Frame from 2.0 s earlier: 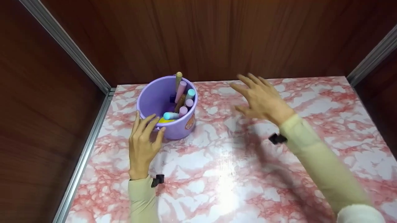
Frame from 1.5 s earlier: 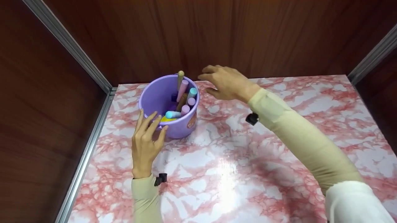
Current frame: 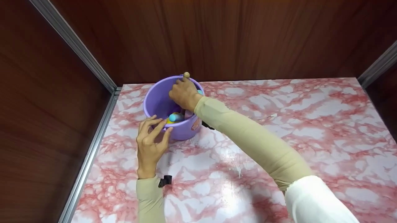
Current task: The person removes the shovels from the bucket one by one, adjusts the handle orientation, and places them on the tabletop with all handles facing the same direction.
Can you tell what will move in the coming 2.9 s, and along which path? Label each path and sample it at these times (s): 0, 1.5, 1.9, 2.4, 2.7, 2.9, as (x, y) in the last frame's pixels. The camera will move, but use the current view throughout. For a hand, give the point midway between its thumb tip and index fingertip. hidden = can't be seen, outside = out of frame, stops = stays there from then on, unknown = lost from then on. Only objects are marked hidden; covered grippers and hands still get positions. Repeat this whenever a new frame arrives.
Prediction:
yellow shovel with brown wooden handle: (170, 122) (173, 121) (176, 114) (171, 108) (172, 101) (178, 94)
right hand: (181, 95) (181, 102) (182, 100) (182, 92) (186, 86) (194, 81)

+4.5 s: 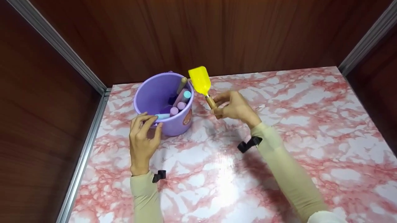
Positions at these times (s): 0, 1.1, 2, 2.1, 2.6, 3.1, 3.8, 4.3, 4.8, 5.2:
yellow shovel with brown wooden handle: (204, 91) (208, 118) (207, 119) (208, 119) (206, 128) stops
dark blue shovel with pale wooden handle: (180, 89) (180, 89) (180, 89) (180, 89) (180, 89) (180, 89) (180, 89) (180, 89) (171, 102) (184, 82)
right hand: (214, 106) (210, 130) (210, 129) (211, 129) (214, 122) (205, 95) (177, 83) (178, 97) (178, 96) (177, 91)

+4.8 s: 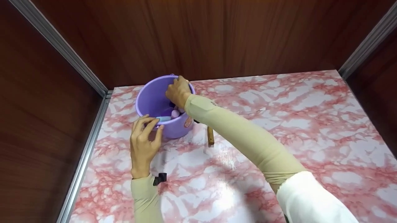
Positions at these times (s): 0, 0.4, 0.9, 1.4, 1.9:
dark blue shovel with pale wooden handle: (172, 104) (185, 84) (185, 80) (170, 92) (177, 89)
right hand: (179, 99) (179, 93) (177, 90) (181, 83) (189, 85)

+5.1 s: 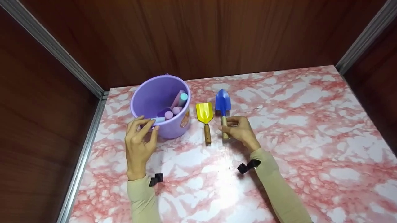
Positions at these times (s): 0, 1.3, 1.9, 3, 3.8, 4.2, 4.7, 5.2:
dark blue shovel with pale wooden handle: (223, 113) (222, 122) (222, 122) (213, 114) stops
right hand: (224, 123) (226, 129) (227, 132) (215, 91) (171, 92) (175, 99) (173, 101) (171, 98)

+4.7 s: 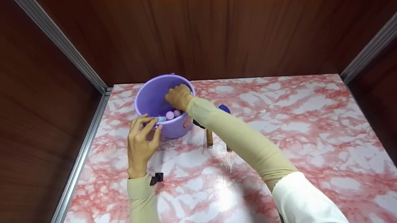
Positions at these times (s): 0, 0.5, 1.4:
right hand: (177, 101) (175, 97) (191, 80)

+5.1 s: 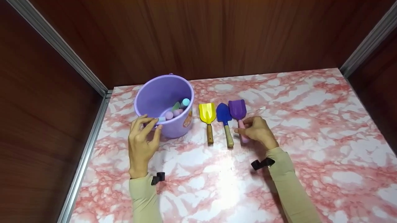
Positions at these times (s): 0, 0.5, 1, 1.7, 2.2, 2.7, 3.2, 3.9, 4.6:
purple shovel with pink handle: (239, 118) (240, 119) (240, 119) (240, 120) (239, 107) stops
light blue shovel with turquoise handle: (185, 103) (185, 103) (185, 103) (185, 103) (185, 103) (185, 103) hidden hidden (189, 86)
right hand: (241, 125) (241, 126) (243, 125) (245, 126) (236, 109) (206, 83) (179, 91) (180, 100) (177, 95)

